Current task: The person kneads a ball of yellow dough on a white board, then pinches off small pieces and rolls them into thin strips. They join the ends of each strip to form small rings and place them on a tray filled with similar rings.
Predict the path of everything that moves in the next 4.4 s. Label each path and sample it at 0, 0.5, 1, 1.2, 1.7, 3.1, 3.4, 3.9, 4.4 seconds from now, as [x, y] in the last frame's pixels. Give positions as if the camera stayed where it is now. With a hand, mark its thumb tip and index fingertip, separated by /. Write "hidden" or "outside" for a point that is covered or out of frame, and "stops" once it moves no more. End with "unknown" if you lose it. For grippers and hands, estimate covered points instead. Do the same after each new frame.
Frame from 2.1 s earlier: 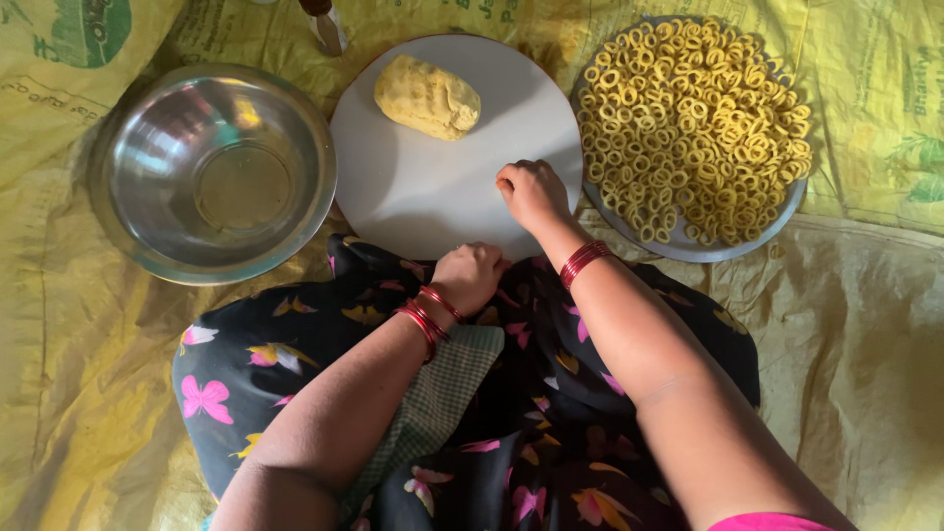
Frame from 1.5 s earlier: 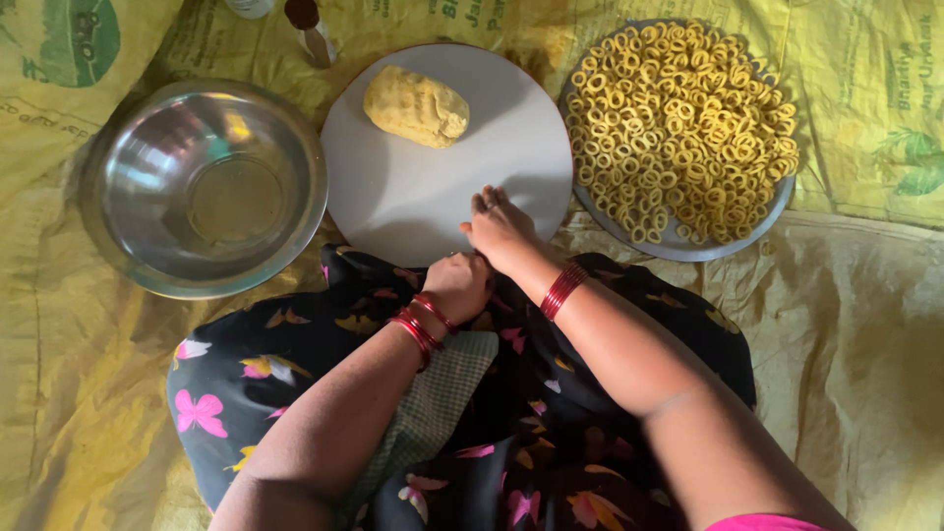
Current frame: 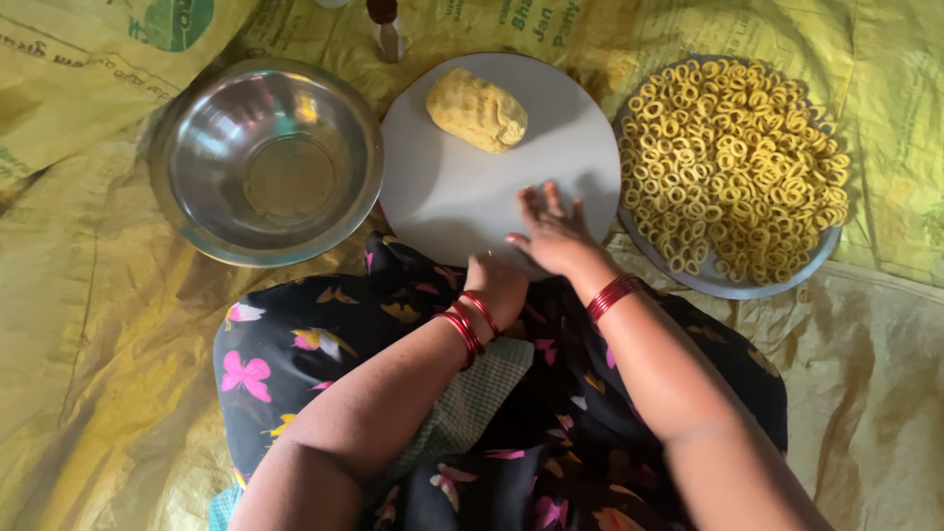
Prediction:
left hand: [517, 293]/[513, 275] [499, 304]/[495, 261] [492, 307]/[487, 270] [495, 303]/[496, 263] [494, 304]/[494, 265] [499, 309]/[500, 261] [497, 314]/[499, 262] [501, 308]/[501, 261] [500, 306]/[497, 265]
right hand: [512, 235]/[520, 190] [498, 240]/[500, 200] [491, 245]/[493, 202] [511, 227]/[521, 187] [503, 231]/[512, 189] [505, 236]/[508, 190] [520, 236]/[511, 192] [543, 223]/[548, 181] [496, 223]/[526, 183]

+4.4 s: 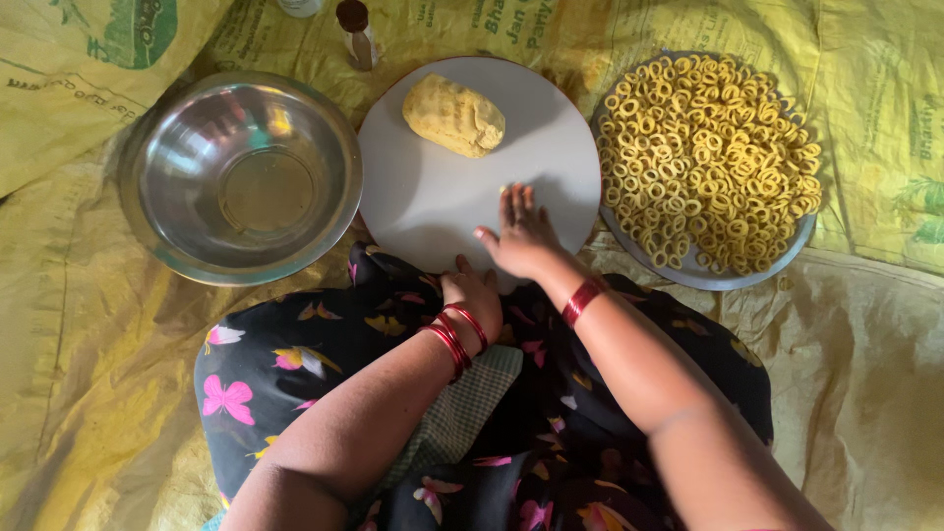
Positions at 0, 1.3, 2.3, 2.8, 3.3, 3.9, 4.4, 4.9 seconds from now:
small yellow dough piece: hidden [532, 190] hidden hidden hidden [519, 201] [518, 202] [503, 191]
left hand: [488, 311]/[482, 269] [495, 320]/[485, 266] [491, 320]/[483, 277] [500, 327]/[489, 274] [491, 321]/[490, 276] stops
right hand: [478, 229]/[507, 186] [514, 226]/[546, 183] [467, 261]/[484, 219] [497, 250]/[500, 204] [503, 234]/[511, 188] [506, 225]/[526, 180] [506, 227]/[525, 183] [488, 237]/[504, 195]

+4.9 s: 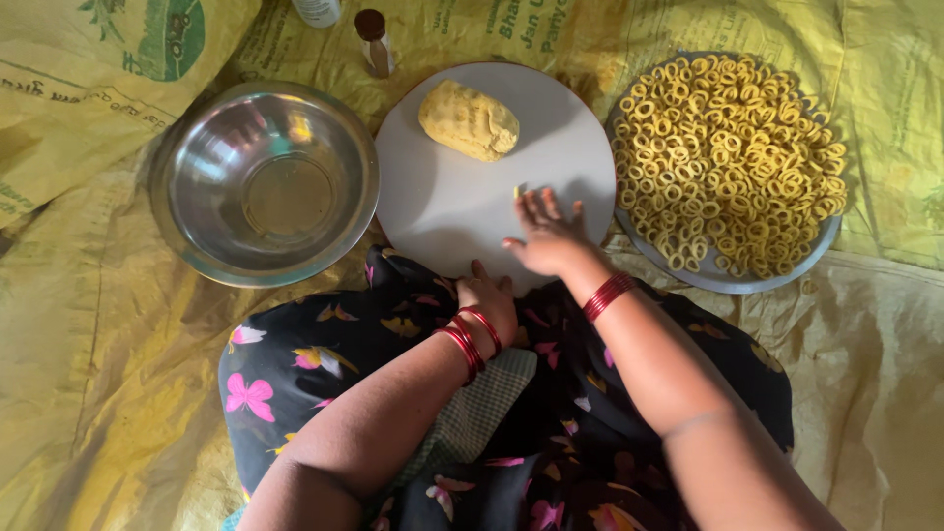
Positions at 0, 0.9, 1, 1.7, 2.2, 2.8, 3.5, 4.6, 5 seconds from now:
small yellow dough piece: [518, 193] [497, 200] [490, 206] [511, 196] [493, 203] [500, 198] [518, 203] [510, 204] [482, 207]
right hand: [504, 239]/[519, 198] [486, 253]/[495, 207] [483, 260]/[490, 214] [507, 238]/[517, 199] [492, 251]/[498, 209] [505, 251]/[507, 207] [525, 234]/[533, 193] [535, 244]/[522, 200] [507, 261]/[486, 224]

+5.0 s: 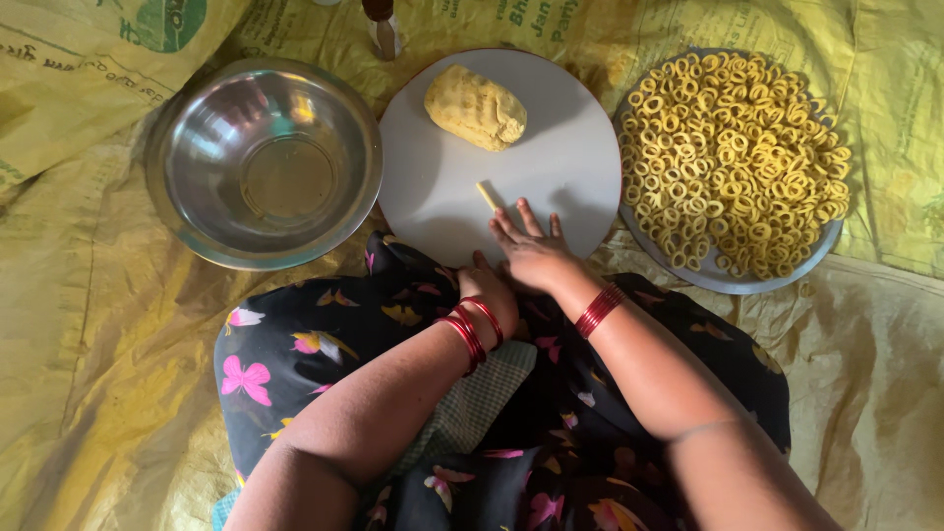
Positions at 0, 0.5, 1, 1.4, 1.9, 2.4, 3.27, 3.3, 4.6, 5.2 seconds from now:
small yellow dough piece: [488, 198] [487, 192] [498, 196] [520, 192] [517, 190] [497, 194] [529, 199] [530, 201] [541, 198] [531, 197]
left hand: [496, 317]/[495, 277] [503, 314]/[499, 275] [500, 317]/[501, 271] [502, 318]/[501, 267] [498, 324]/[502, 265] [507, 318]/[503, 267] [508, 325]/[501, 270] [507, 325]/[501, 270] [432, 203]/[411, 175] [439, 226]/[419, 210]
right hand: [512, 254]/[491, 215] [487, 257]/[489, 208] [516, 255]/[507, 210] [524, 235]/[540, 191] [525, 236]/[535, 188] [512, 255]/[504, 213] [545, 255]/[538, 227] [547, 257]/[539, 232] [545, 212]/[578, 171] [516, 217]/[540, 169]

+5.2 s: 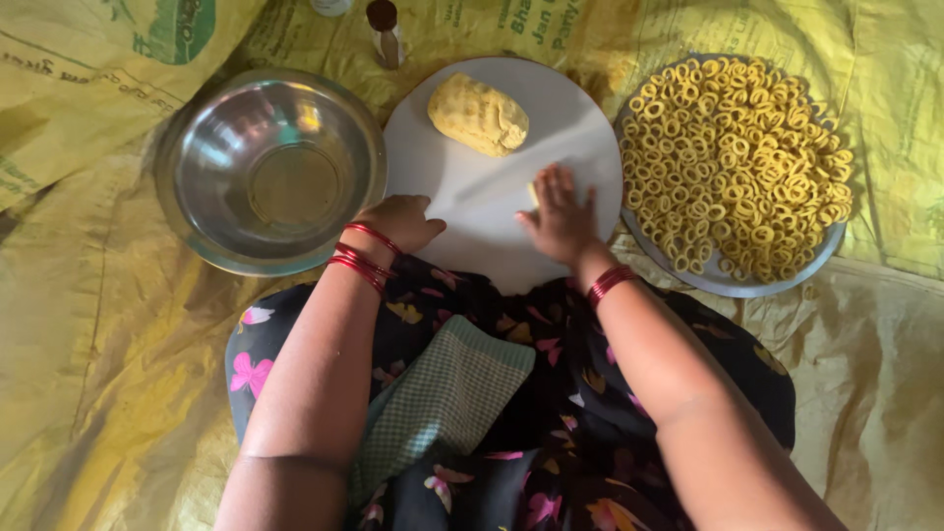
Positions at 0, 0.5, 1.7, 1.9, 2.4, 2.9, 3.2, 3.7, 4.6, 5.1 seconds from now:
small yellow dough piece: [533, 195] hidden hidden [544, 188] [523, 187] [497, 195] [537, 200] [505, 199] [536, 194] [514, 211]
left hand: [441, 225]/[422, 209] [433, 233]/[408, 233] [439, 236]/[414, 234] [439, 235]/[414, 234] [434, 230]/[410, 229] [451, 185]/[445, 172] [448, 185]/[445, 176] [450, 188]/[444, 178] stops
right hand: [518, 215]/[542, 167] [488, 240]/[504, 193] [502, 224]/[524, 172] [527, 215]/[562, 167] [510, 231]/[540, 182] [473, 268]/[490, 211] [532, 233]/[559, 182] [481, 277]/[505, 224] [520, 253]/[562, 210] [483, 304]/[502, 253]

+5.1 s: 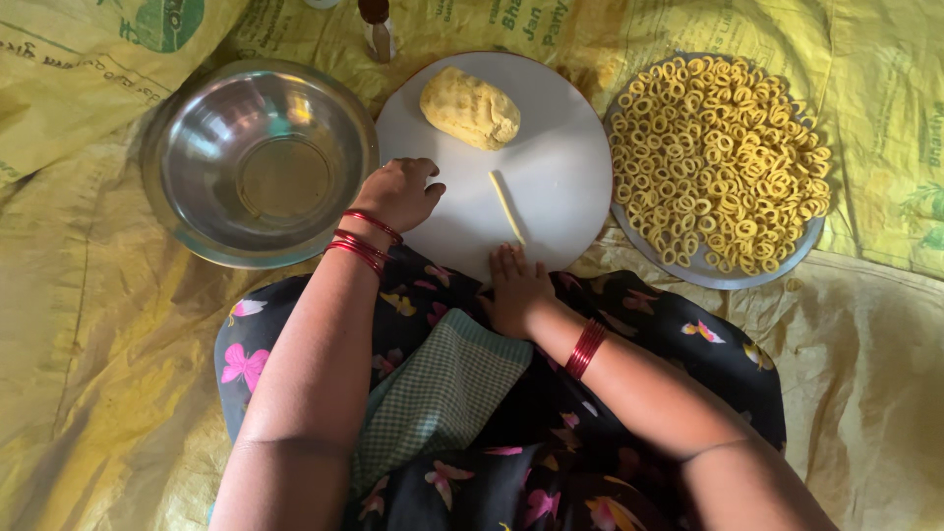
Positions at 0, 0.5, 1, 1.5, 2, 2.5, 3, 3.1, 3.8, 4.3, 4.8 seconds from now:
small yellow dough piece: [507, 207] [527, 192] [534, 199] [496, 202] [541, 198] [536, 192] [530, 203] [526, 197] [530, 209] [532, 183] [526, 210]
left hand: [439, 188]/[432, 175] [440, 187]/[431, 173] [438, 188]/[430, 174] [437, 190]/[428, 177] [434, 200]/[422, 182] [433, 205]/[420, 184] stops
right hand: [477, 298]/[495, 248] [519, 246]/[550, 202] [528, 242]/[564, 203] [473, 280]/[491, 230] [540, 251]/[577, 204] [508, 249]/[543, 205] [476, 279]/[498, 228] [483, 263]/[510, 216] [472, 267]/[496, 219] [497, 227]/[528, 188] [462, 271]/[484, 220]

